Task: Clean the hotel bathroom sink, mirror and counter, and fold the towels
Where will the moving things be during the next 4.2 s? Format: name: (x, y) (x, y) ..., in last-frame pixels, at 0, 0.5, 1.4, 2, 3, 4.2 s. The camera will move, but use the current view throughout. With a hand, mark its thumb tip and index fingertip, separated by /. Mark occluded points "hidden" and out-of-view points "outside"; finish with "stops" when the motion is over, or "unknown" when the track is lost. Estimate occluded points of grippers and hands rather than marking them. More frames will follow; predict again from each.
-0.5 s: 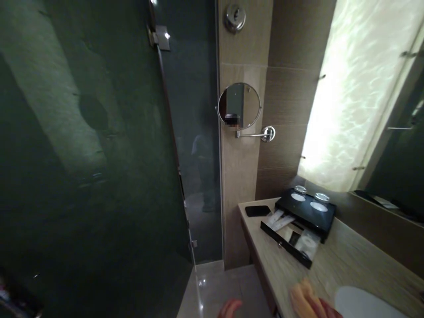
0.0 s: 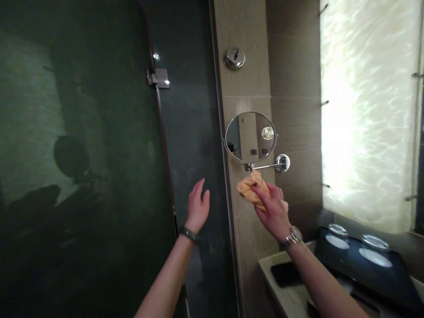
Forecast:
orange cleaning cloth: (253, 188) (261, 163) (246, 140) (276, 134) stops
round chrome swivel mirror: (250, 137) (265, 135) (261, 135) stops
right hand: (261, 205)/(253, 190) (263, 173)/(257, 161) (253, 143)/(252, 130) (275, 137)/(282, 126) stops

